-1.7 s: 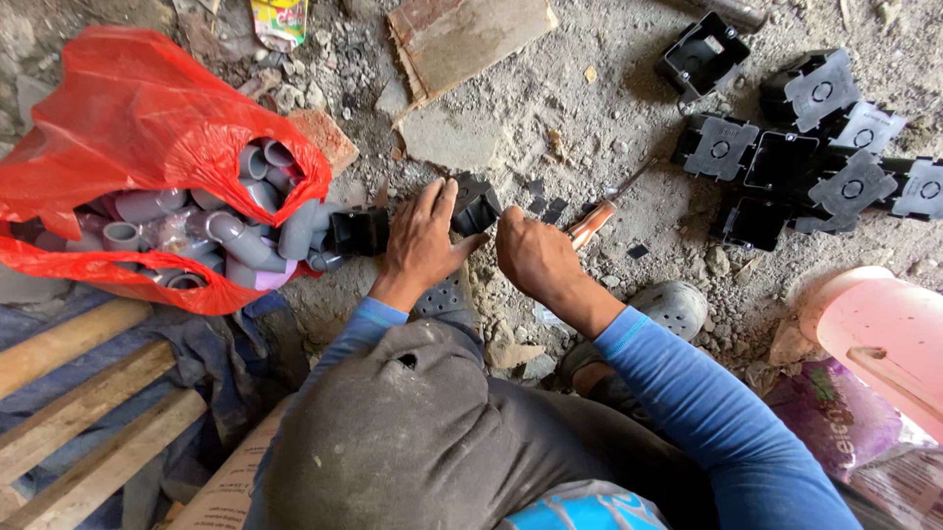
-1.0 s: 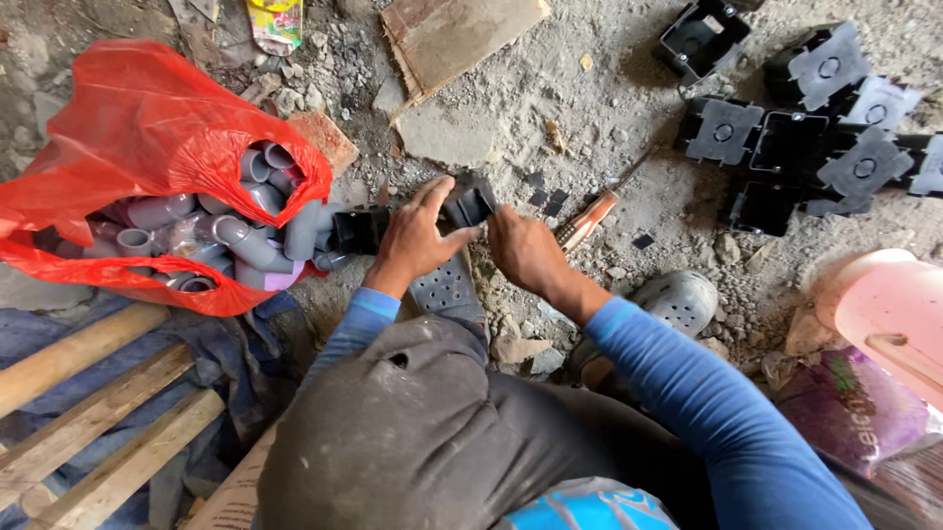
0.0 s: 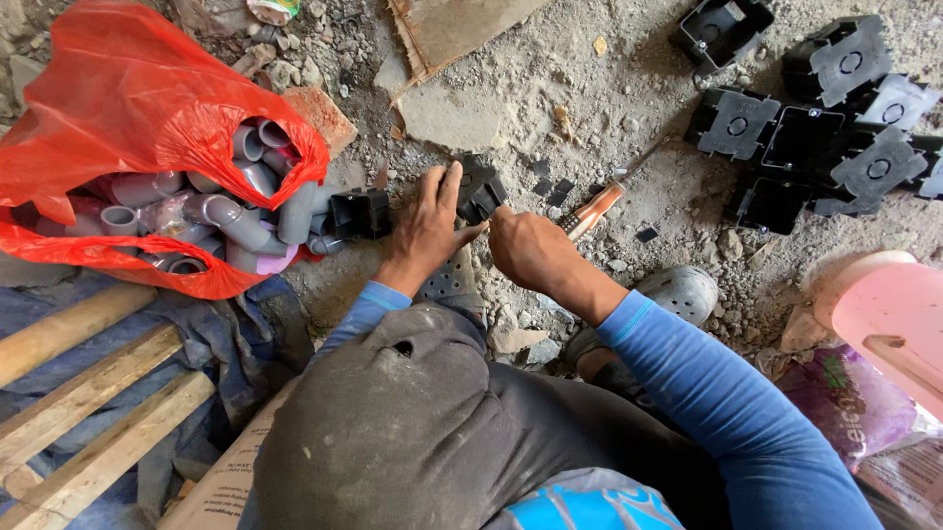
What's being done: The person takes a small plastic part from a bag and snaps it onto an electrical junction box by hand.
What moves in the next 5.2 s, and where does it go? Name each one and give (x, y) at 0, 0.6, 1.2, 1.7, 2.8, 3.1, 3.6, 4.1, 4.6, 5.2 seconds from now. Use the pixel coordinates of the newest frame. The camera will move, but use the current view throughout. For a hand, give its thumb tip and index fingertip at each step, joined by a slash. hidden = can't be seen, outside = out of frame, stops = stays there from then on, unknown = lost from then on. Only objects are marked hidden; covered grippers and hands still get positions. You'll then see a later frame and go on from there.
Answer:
black plastic junction box: (479, 191) (480, 192) (457, 175) (481, 215) (492, 226) (488, 229) (495, 226) (472, 236) (472, 212) (480, 182)
left hand: (490, 230)/(453, 163) (465, 221)/(461, 162) (453, 190)/(435, 162) (478, 215)/(472, 189) (477, 201)/(503, 204) (475, 194)/(503, 200) (468, 219)/(490, 197) (446, 222)/(481, 200) (444, 193)/(451, 183) (452, 183)/(443, 182)
right hand: (490, 229)/(508, 238) (494, 229)/(507, 234) (540, 186)/(548, 187) (492, 205)/(508, 187) (504, 208)/(519, 202) (500, 205)/(517, 202) (512, 226)/(519, 197) (494, 234)/(495, 227) (501, 218)/(495, 198) (476, 223)/(500, 148)

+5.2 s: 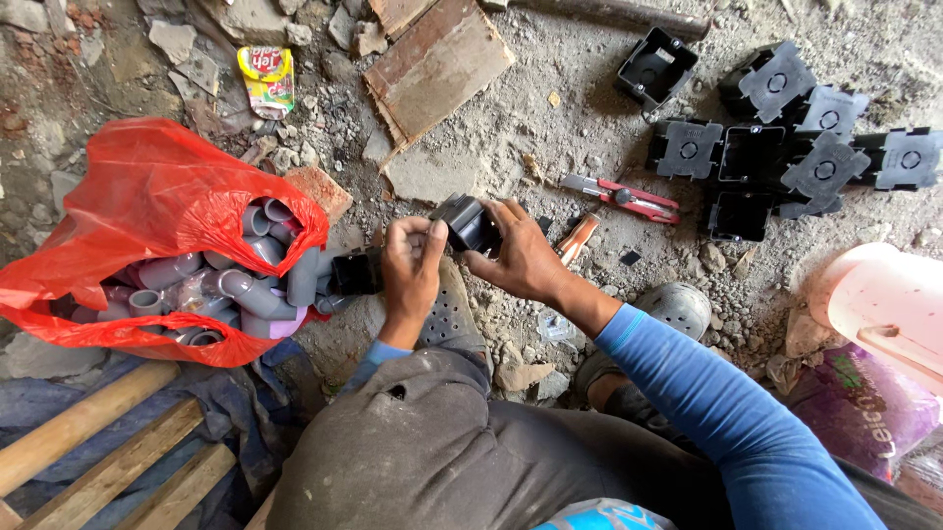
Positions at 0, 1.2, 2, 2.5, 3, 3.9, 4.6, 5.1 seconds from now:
black plastic junction box: (466, 225) (458, 230) (461, 224) (462, 213) (470, 212) (482, 228) (473, 221) (494, 238)
left hand: (440, 228)/(434, 229) (458, 244)/(472, 234) (425, 228)/(440, 211) (415, 214)/(430, 209) (462, 235)/(469, 216) (471, 243)/(480, 212) (481, 240)/(477, 222) (494, 300)/(467, 188)
right hand: (465, 261)/(480, 194) (484, 225)/(480, 224) (489, 216)/(492, 219) (491, 248)/(475, 175) (522, 220)/(482, 194) (496, 224)/(479, 186) (488, 229)/(481, 191) (514, 199)/(463, 234)

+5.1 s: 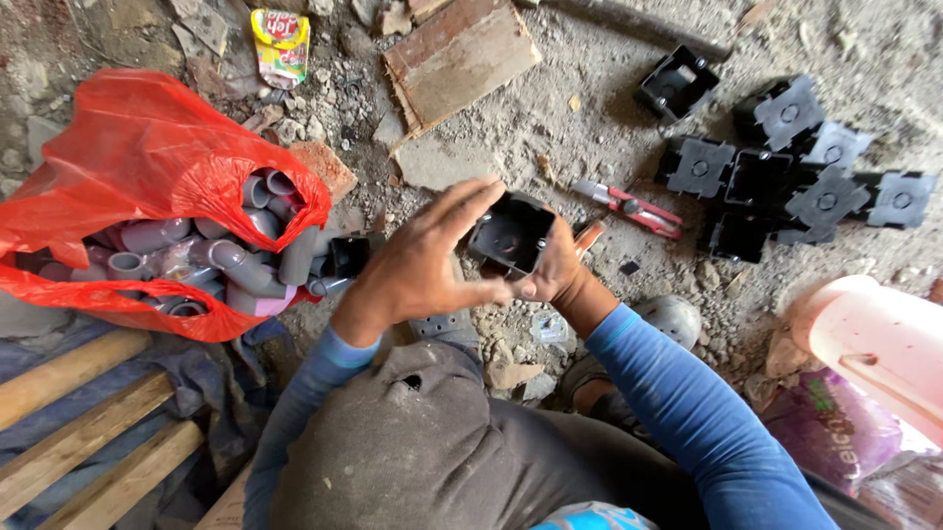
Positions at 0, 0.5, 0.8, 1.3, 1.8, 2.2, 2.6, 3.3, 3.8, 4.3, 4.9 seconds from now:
black plastic junction box: (511, 234) (479, 229) (474, 228) (469, 226) (463, 228) (459, 231) (462, 230) (465, 230) (463, 234) (466, 223) (491, 252)
left hand: (510, 299)/(495, 180) (509, 276)/(457, 176) (501, 292)/(454, 186) (493, 279)/(451, 185) (471, 288)/(447, 189) (469, 284)/(451, 192) (473, 284)/(456, 191) (478, 296)/(459, 198) (473, 292)/(456, 199) (477, 274)/(460, 196) (495, 299)/(482, 216)
right hand: (530, 196)/(475, 226) (536, 195)/(474, 202) (516, 245)/(481, 204) (505, 243)/(478, 207) (500, 237)/(469, 203) (494, 243)/(465, 210) (497, 241)/(468, 206) (489, 258)/(467, 204) (491, 258)/(466, 214) (495, 245)/(473, 194) (492, 240)/(504, 220)

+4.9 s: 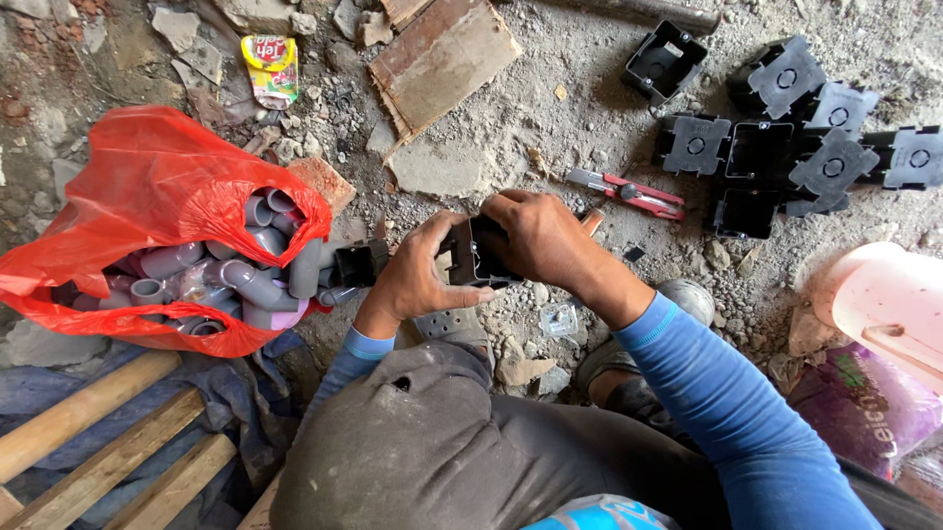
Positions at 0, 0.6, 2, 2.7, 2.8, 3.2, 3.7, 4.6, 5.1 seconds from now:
black plastic junction box: (483, 252) (485, 239) (460, 223) (474, 226) (477, 228) (477, 242) (489, 238) (483, 217) (485, 217)
left hand: (490, 298)/(473, 217) (483, 291)/(483, 217) (473, 273)/(457, 198) (448, 247)/(463, 200) (454, 234)/(456, 201) (463, 227)/(452, 228) (465, 243)/(473, 241) (455, 236)/(454, 206) (476, 249)/(468, 213)
right hand: (484, 240)/(494, 220) (536, 177)/(515, 204) (486, 231)/(466, 205) (496, 241)/(481, 194) (491, 255)/(476, 199) (478, 268)/(473, 207) (499, 232)/(485, 212) (520, 201)/(486, 188) (509, 231)/(483, 187)

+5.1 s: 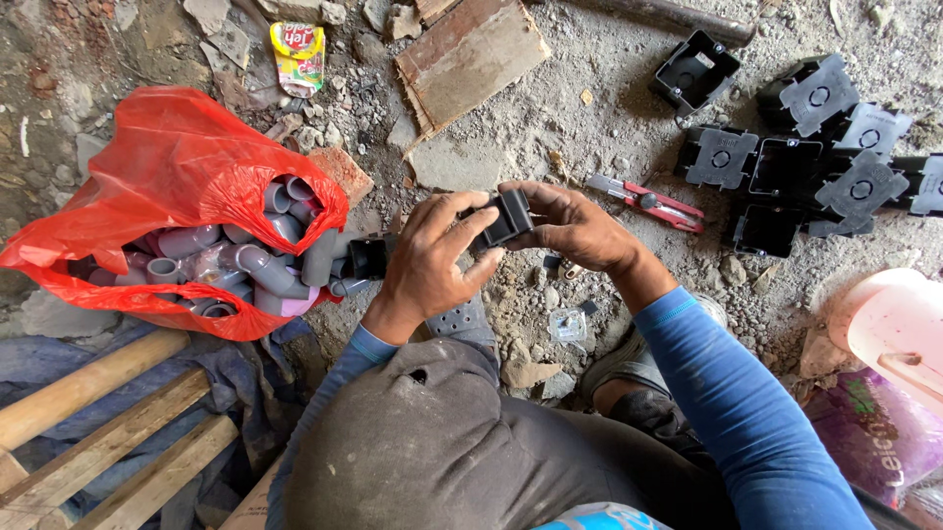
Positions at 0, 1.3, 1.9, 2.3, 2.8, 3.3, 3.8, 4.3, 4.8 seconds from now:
black plastic junction box: (502, 219) (451, 220) (461, 232) (463, 233) (464, 240) (464, 246) (460, 247) (460, 244) (471, 249)
red utility knife: (647, 202) (620, 186) (580, 228) (552, 258) (551, 263) (559, 278) (567, 293) (559, 282) (552, 271)
left hand: (492, 251)/(487, 214) (447, 223)/(444, 181) (475, 256)/(447, 198) (476, 254)/(455, 201) (463, 249)/(456, 210) (475, 269)/(454, 219) (470, 265)/(455, 225) (464, 258)/(456, 226) (461, 240)/(463, 225)
right hand: (527, 235)/(502, 189) (642, 180)/(642, 188) (487, 255)/(498, 253) (478, 257)/(490, 253) (479, 260)/(488, 259) (485, 267)/(501, 266) (482, 266)/(491, 262) stops

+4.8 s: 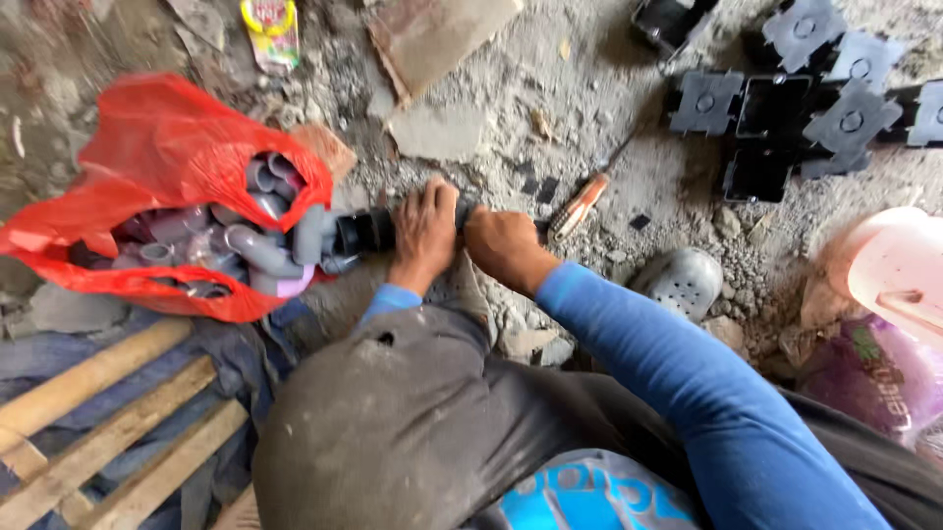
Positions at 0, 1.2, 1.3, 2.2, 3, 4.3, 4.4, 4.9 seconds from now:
black plastic junction box: (461, 215) (442, 185) (444, 185) (454, 197) stops
red utility knife: (541, 227) hidden hidden (571, 227) (567, 234) hidden hidden (576, 220)
left hand: (451, 207)/(451, 190) (438, 219)/(442, 163) (448, 224)/(441, 161) (457, 229)/(455, 165) (462, 214)/(467, 164) (465, 228)/(462, 168) stops
right hand: (473, 228)/(483, 226) (486, 209)/(503, 209) (483, 215)/(499, 211) (481, 219)/(494, 213) (480, 215)/(493, 217) (485, 225)/(499, 217) (482, 218)/(496, 211) (485, 207)/(503, 205)

